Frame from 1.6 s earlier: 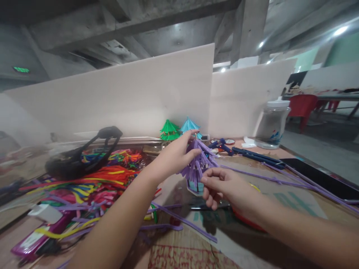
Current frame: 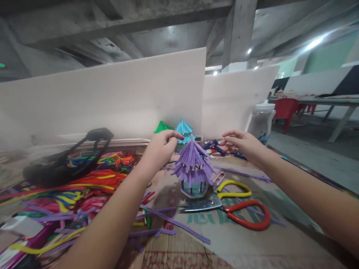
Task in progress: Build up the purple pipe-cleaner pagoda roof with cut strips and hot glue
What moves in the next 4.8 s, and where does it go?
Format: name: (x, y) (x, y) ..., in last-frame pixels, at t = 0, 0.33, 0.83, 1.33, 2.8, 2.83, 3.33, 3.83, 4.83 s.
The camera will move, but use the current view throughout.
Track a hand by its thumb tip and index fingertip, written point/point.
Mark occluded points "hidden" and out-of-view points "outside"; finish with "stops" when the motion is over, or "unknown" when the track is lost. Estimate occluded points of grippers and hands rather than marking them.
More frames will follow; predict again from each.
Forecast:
purple pipe-cleaner pagoda: (194, 169) (193, 170) (193, 171) (193, 170) (183, 171) stops
blue hot glue gun: (213, 146) (213, 146) (213, 146) (213, 146) (218, 138) (220, 136) (235, 153) (232, 160) (226, 173)
left hand: (175, 140)/(182, 141) (193, 141)/(194, 138) (195, 145)/(194, 141) (192, 143)/(192, 143) (184, 140)/(183, 144) stops
right hand: (223, 139)/(224, 137) (221, 143)/(223, 142) (219, 145)/(220, 144) (220, 146)/(220, 145) (214, 144)/(215, 146) (214, 143)/(215, 145) (220, 164)/(223, 163) unknown

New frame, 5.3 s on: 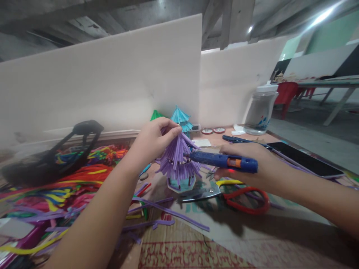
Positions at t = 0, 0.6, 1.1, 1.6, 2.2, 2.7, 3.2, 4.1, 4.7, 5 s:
right hand: (212, 172)/(223, 167) (211, 170)/(225, 165) (213, 170)/(216, 162) (214, 174)/(224, 170) stops

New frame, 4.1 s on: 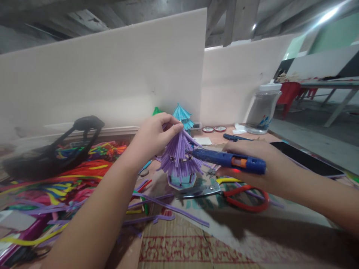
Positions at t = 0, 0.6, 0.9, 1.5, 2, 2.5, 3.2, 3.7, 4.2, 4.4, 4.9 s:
blue hot glue gun: (227, 161) (226, 162) (228, 162) (227, 160) (231, 154) (229, 153) (228, 152) (228, 153) (227, 155) (226, 155) (230, 154)

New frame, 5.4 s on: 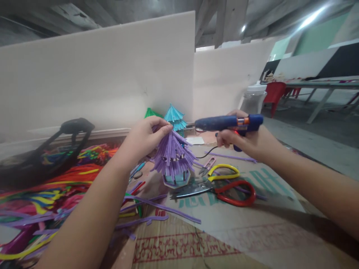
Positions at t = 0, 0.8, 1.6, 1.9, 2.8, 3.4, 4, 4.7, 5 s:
blue hot glue gun: (230, 124) (202, 131) stops
left hand: (172, 127)/(170, 132) (163, 120)/(161, 121) (172, 138)/(182, 130) (167, 118)/(167, 117) (173, 128)/(171, 133) (173, 128)/(171, 133) (173, 128)/(171, 134) (175, 128)/(174, 133) (175, 129)/(174, 134)
right hand: (215, 136)/(216, 132) (203, 134)/(207, 125) (185, 145)/(188, 149) (188, 157)/(196, 164) (180, 166)/(186, 174) (179, 165)/(180, 172) (179, 164)/(194, 168) (181, 168)/(180, 155) (182, 168)/(180, 155)

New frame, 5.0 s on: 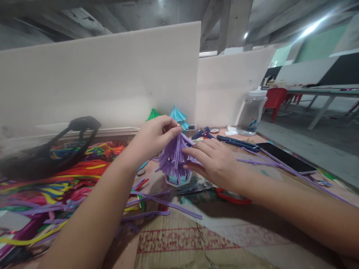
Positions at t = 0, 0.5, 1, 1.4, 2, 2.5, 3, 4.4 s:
left hand: (181, 128)/(179, 133) (182, 128)/(179, 134) (180, 127)/(178, 132) (182, 141)/(180, 129) (181, 135)/(181, 126) (182, 151)/(177, 126) (181, 156)/(180, 141) (158, 162)/(170, 139)
right hand: (186, 165)/(184, 153) (186, 165)/(186, 158) (186, 166)/(189, 159) (189, 162)/(182, 155) (191, 154)/(183, 145) (202, 144)/(200, 145) (196, 155)/(193, 152) (195, 164)/(194, 168)

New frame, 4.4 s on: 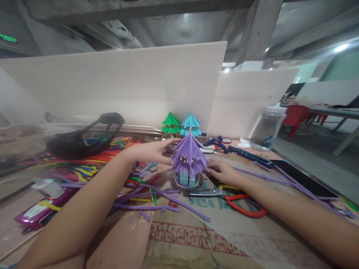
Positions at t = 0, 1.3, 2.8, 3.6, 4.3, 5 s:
purple pipe-cleaner pagoda: (188, 161) (195, 153) stops
left hand: (174, 161)/(187, 142) (185, 151)/(183, 150) (181, 148)/(183, 146) (194, 159)/(195, 134) (200, 127)/(201, 125) (196, 128)/(197, 126)
right hand: (206, 170)/(204, 173) (203, 172)/(199, 173) (203, 171)/(200, 173) (202, 172)/(199, 173) (209, 165)/(205, 166) (201, 152)/(205, 159)

